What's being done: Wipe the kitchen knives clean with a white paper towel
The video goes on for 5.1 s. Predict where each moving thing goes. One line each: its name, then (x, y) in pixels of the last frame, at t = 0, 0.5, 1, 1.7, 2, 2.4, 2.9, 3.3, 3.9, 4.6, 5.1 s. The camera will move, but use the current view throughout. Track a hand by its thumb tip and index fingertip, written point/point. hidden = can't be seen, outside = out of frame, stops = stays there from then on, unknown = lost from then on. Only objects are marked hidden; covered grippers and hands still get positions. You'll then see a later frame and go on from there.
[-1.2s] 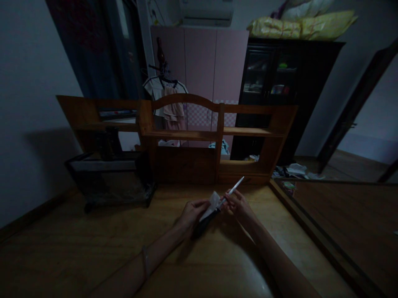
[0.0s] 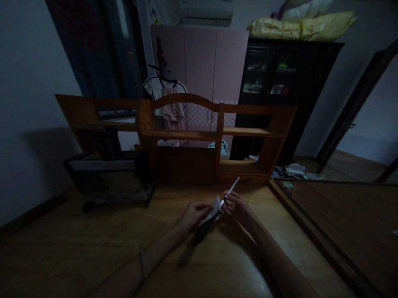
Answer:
white paper towel: (213, 209) (212, 202) (210, 200) (212, 201) (212, 201) (213, 201) (212, 201) (213, 201) (216, 206) (211, 201) (213, 201)
left hand: (213, 208)/(215, 208) (210, 203)/(212, 203) (208, 201)/(211, 201) (209, 204)/(213, 202) (210, 205)/(214, 204) (210, 204)/(214, 203) (209, 204)/(213, 202) (210, 204)/(215, 203) (212, 208)/(217, 208) (211, 203)/(215, 203) (209, 203)/(213, 203)

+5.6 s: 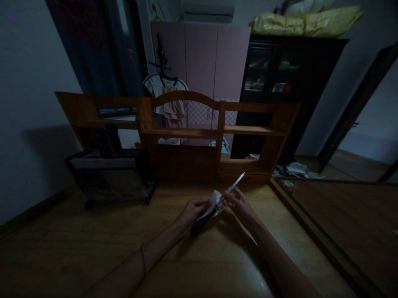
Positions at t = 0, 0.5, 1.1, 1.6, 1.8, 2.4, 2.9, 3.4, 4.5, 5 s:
black-handled honing steel: (218, 205) (221, 205) (219, 203) (223, 202) (223, 201) (223, 203) (238, 193) (230, 191) (89, 117) outside
white paper towel: (214, 202) (214, 211) (210, 202) (215, 213) (213, 211) (213, 217) (207, 209) (203, 208) stops
left hand: (212, 203)/(216, 204) (213, 205)/(215, 205) (209, 200)/(211, 199) (214, 207)/(217, 204) (212, 204)/(215, 203) (215, 209)/(218, 213) (210, 203)/(213, 203) (199, 187)/(205, 188) (32, 72)/(53, 79) outside
right hand: (228, 193)/(229, 192) (227, 194)/(228, 191) (227, 193)/(229, 191) (228, 192)/(232, 193) (228, 192)/(232, 192) (229, 192)/(232, 192) (249, 184)/(252, 187) (243, 186)/(244, 190) (214, 213)/(209, 207) (205, 223)/(201, 208)

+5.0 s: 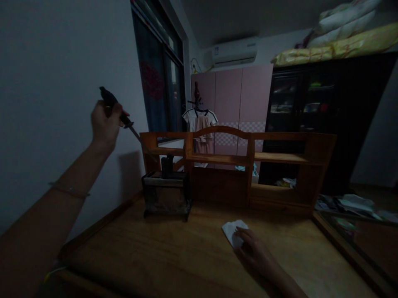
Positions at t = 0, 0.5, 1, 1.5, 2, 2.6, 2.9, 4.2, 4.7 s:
black-handled honing steel: (126, 122) (146, 139) (150, 139) (160, 145) hidden hidden hidden hidden hidden
left hand: (120, 107)/(117, 106) (141, 124)/(142, 125) (146, 123)/(146, 124) (162, 133)/(159, 134) unknown
right hand: (240, 250)/(236, 234) (245, 240)/(241, 228) (248, 235)/(245, 224) (247, 237)/(246, 224) (247, 238)/(246, 225) stops

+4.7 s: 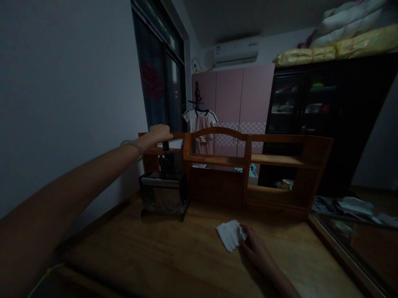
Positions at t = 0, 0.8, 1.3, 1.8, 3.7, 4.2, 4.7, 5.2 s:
black-handled cleaver: hidden (210, 152) (239, 179) (241, 200) (237, 230) (237, 230) (238, 230) (244, 229)
right hand: (242, 242)/(240, 227) (250, 229)/(245, 227) (227, 205)/(222, 195) (242, 210)/(241, 202) (241, 222)/(237, 222) (241, 221)/(238, 222) (242, 222)/(238, 222) (244, 220)/(242, 226)

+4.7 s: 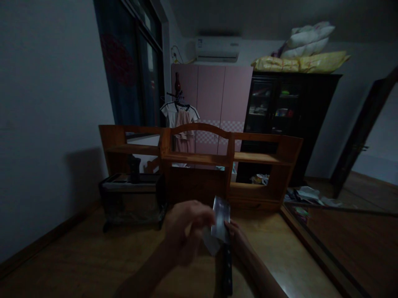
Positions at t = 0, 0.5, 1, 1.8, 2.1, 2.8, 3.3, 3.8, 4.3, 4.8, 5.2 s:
white paper towel: (211, 242) (211, 242) (204, 222) (222, 219) (221, 219) (220, 223) (213, 219) (221, 226) (221, 225) stops
black-handled cleaver: (222, 232) (228, 230) (229, 232) (222, 249) (222, 251) (223, 252) (222, 247) (224, 251) stops
right hand: (226, 223)/(222, 223) (229, 220)/(226, 227) (230, 222)/(227, 224) (223, 230)/(221, 221) (223, 228)/(219, 223) (230, 221)/(222, 220) (232, 218)/(220, 215) stops

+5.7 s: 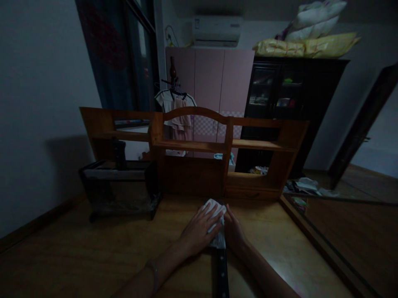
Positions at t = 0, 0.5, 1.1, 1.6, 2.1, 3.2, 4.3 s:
white paper towel: (214, 210) (214, 210) (215, 219) (211, 210) (218, 214) (213, 212) (212, 204)
black-handled cleaver: (220, 240) (220, 240) (220, 240) (219, 233) stops
left hand: (220, 228)/(224, 212) (220, 228)/(224, 211) (219, 224)/(225, 212) (216, 220)/(221, 208) (222, 228)/(228, 213) (218, 223)/(222, 209) (212, 214)/(218, 204)
right hand: (227, 207)/(216, 207) (228, 206)/(215, 206) (228, 206)/(216, 209) (232, 205)/(220, 207) (231, 206)/(222, 205) (227, 212)/(224, 206) (228, 210)/(225, 206)

